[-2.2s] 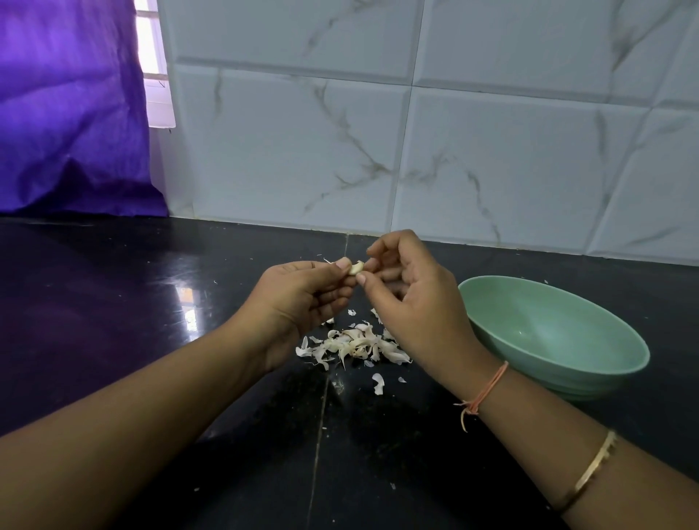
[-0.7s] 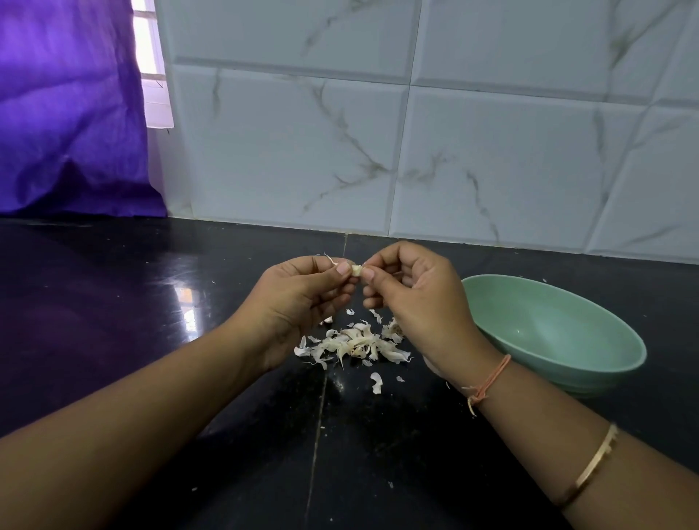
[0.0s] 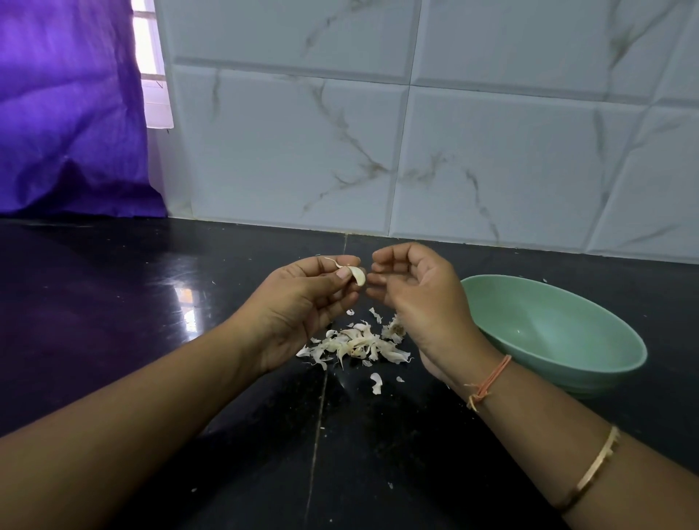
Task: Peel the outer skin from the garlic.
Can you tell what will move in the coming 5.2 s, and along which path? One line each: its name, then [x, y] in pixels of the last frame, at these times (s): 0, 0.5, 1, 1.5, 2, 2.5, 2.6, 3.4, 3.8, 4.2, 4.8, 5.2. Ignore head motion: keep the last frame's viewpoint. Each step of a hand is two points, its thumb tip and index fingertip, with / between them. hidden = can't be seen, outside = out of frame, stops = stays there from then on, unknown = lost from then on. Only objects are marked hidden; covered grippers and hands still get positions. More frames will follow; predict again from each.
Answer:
small garlic clove: [358, 275] [355, 268] [353, 266] [348, 270] [350, 270] [358, 266] [365, 272] [365, 269] [362, 275] [364, 277] [369, 263] [371, 263]
left hand: [351, 273]/[361, 264] [348, 264]/[359, 262] [345, 261]/[356, 260] [344, 268]/[352, 271] [340, 261]/[349, 268] [347, 265]/[356, 271] [350, 264]/[358, 270] [352, 268]/[360, 273] [352, 269]/[355, 281] [339, 257]/[341, 275] [336, 293]/[357, 288] [349, 258]/[360, 280]
right hand: [385, 278]/[372, 262] [356, 269]/[356, 268] [356, 267]/[355, 263] [370, 275]/[357, 274] [355, 276]/[350, 268] [371, 253]/[357, 260] [372, 251]/[359, 264] [375, 257]/[355, 262] [369, 265]/[348, 262] [357, 284]/[339, 262] [360, 274]/[359, 255] [366, 274]/[363, 247]

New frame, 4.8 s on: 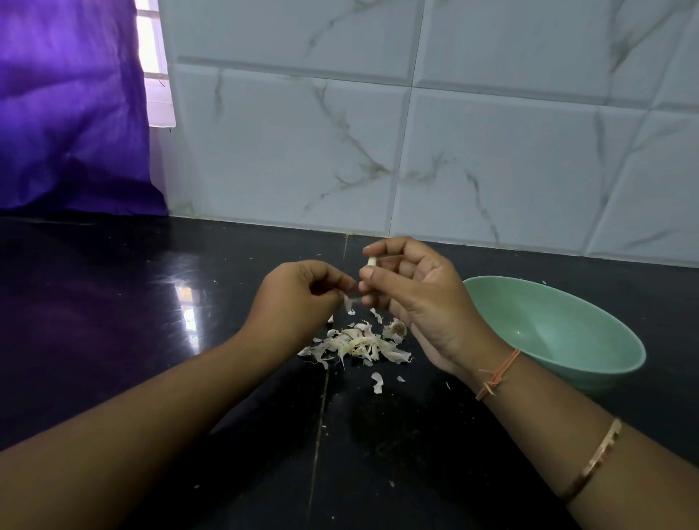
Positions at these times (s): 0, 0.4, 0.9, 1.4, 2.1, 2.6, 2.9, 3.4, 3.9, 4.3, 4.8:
small garlic clove: [331, 319] [331, 319] [331, 319] [331, 319] [331, 319] [335, 321] [340, 307] [352, 276] stops
left hand: [338, 293]/[359, 288] [351, 258]/[362, 281] [352, 260]/[351, 273] [343, 265]/[345, 278] [296, 273]/[322, 263] [306, 272]/[327, 263] [353, 277]/[353, 278] [344, 277]/[343, 268] [356, 288]/[355, 281] [352, 281]/[349, 273] [352, 285]/[347, 276]
right hand: [362, 274]/[361, 255] [368, 274]/[365, 248] [373, 266]/[357, 244] [483, 281]/[480, 284] [342, 296]/[335, 296] [340, 314]/[334, 313] [353, 289]/[347, 289] [360, 275]/[359, 263] [356, 279]/[354, 262] [359, 277]/[354, 278] [357, 280]/[352, 285]

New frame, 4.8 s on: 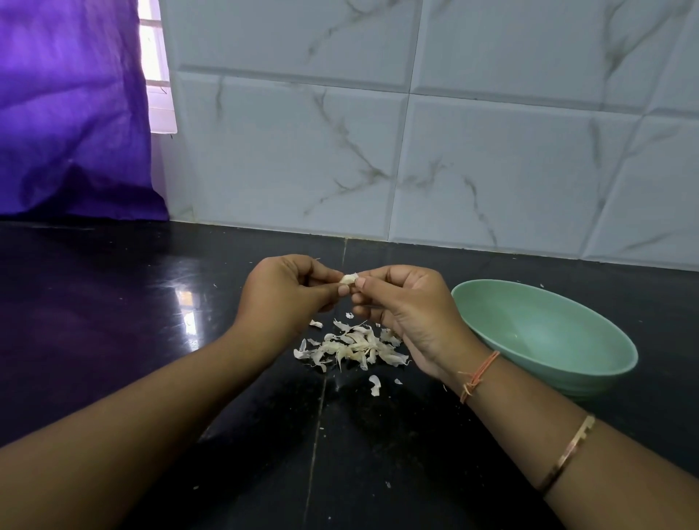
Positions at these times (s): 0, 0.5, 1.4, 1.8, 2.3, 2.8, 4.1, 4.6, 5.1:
small garlic clove: [349, 280] [351, 283] [362, 283] [355, 275] [357, 276] [356, 276] [344, 263] [353, 274] [356, 281]
left hand: [350, 288]/[345, 280] [352, 289]/[346, 285] [361, 279]/[360, 276] [346, 276]/[349, 271] [350, 277]/[351, 270] [348, 278]/[351, 272] [339, 265]/[344, 266] [349, 276]/[351, 274] [352, 278]/[354, 280]
right hand: [354, 284]/[350, 288] [357, 282]/[349, 291] [360, 276]/[367, 288] [361, 276]/[352, 291] [358, 275]/[353, 290] [359, 278]/[350, 293] [359, 300]/[360, 321] [363, 266]/[354, 274] [367, 269]/[361, 280]

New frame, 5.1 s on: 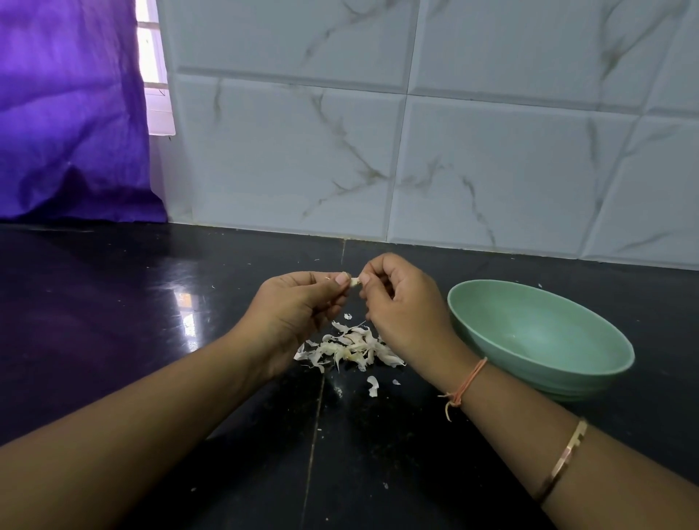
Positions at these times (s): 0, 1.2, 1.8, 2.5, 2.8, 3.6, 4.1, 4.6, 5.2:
small garlic clove: [354, 282] [348, 276] [354, 277] [349, 269] [340, 264] [352, 274] [346, 284] [354, 271] [357, 272]
left hand: [350, 279]/[352, 281] [342, 273]/[346, 267] [349, 273]/[353, 274] [344, 262]/[349, 273] [336, 255]/[346, 269] [346, 262]/[337, 283] [341, 262]/[331, 288] [347, 270]/[354, 273] [346, 267]/[356, 271]
right hand: [364, 271]/[359, 281] [356, 279]/[352, 290] [362, 279]/[362, 294] [349, 269]/[351, 273] [350, 290]/[354, 299] [345, 279]/[357, 283] [344, 287]/[358, 297] [346, 280]/[353, 270] [347, 278]/[354, 277]

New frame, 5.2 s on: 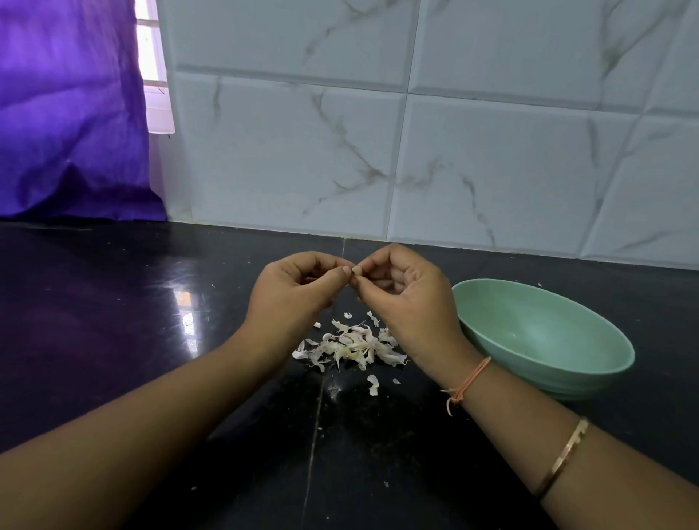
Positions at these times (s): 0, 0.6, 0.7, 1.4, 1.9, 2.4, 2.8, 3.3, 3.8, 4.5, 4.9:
left hand: [347, 266]/[357, 270] [356, 271]/[359, 270] [354, 273]/[357, 272] [338, 279]/[343, 282] [326, 276]/[338, 277] [350, 276]/[352, 280] [349, 275]/[354, 278] [346, 273]/[354, 276] stops
right hand: [348, 277]/[355, 276] [358, 277]/[355, 278] [357, 279]/[356, 279] [354, 278]/[349, 264] [361, 271]/[359, 262] [355, 273]/[350, 267] [365, 266]/[361, 269] [363, 268]/[358, 270] [362, 267]/[359, 281] [356, 265]/[350, 289] [359, 265]/[351, 287]

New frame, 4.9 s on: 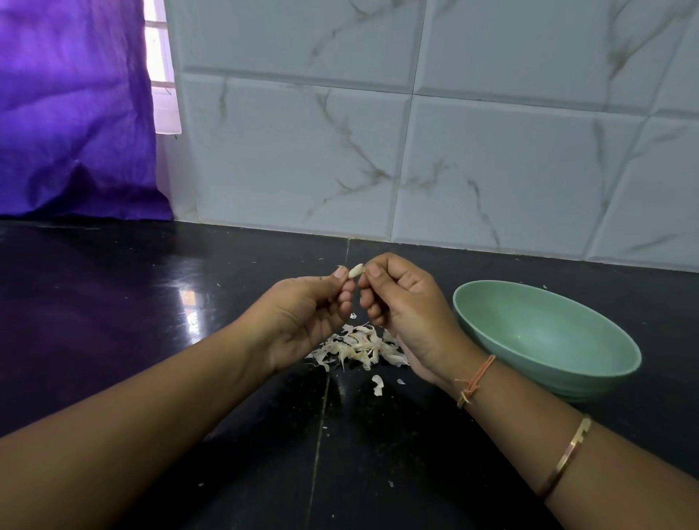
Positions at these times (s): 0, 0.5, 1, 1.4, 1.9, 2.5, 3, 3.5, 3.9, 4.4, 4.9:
left hand: [351, 270]/[357, 280] [349, 266]/[357, 281] [341, 263]/[347, 280] [352, 266]/[361, 289] [347, 267]/[354, 286] [342, 271]/[351, 285] [340, 276]/[348, 267] [351, 275]/[355, 275] [348, 270]/[358, 279] [348, 279]/[354, 286] [336, 268]/[342, 275]
right hand: [364, 266]/[357, 288] [365, 256]/[362, 283] [371, 266]/[363, 270] [365, 265]/[354, 272] [358, 266]/[350, 265] [361, 277]/[354, 260] [367, 276]/[361, 267] [357, 276]/[361, 263] [361, 274]/[355, 272] stops

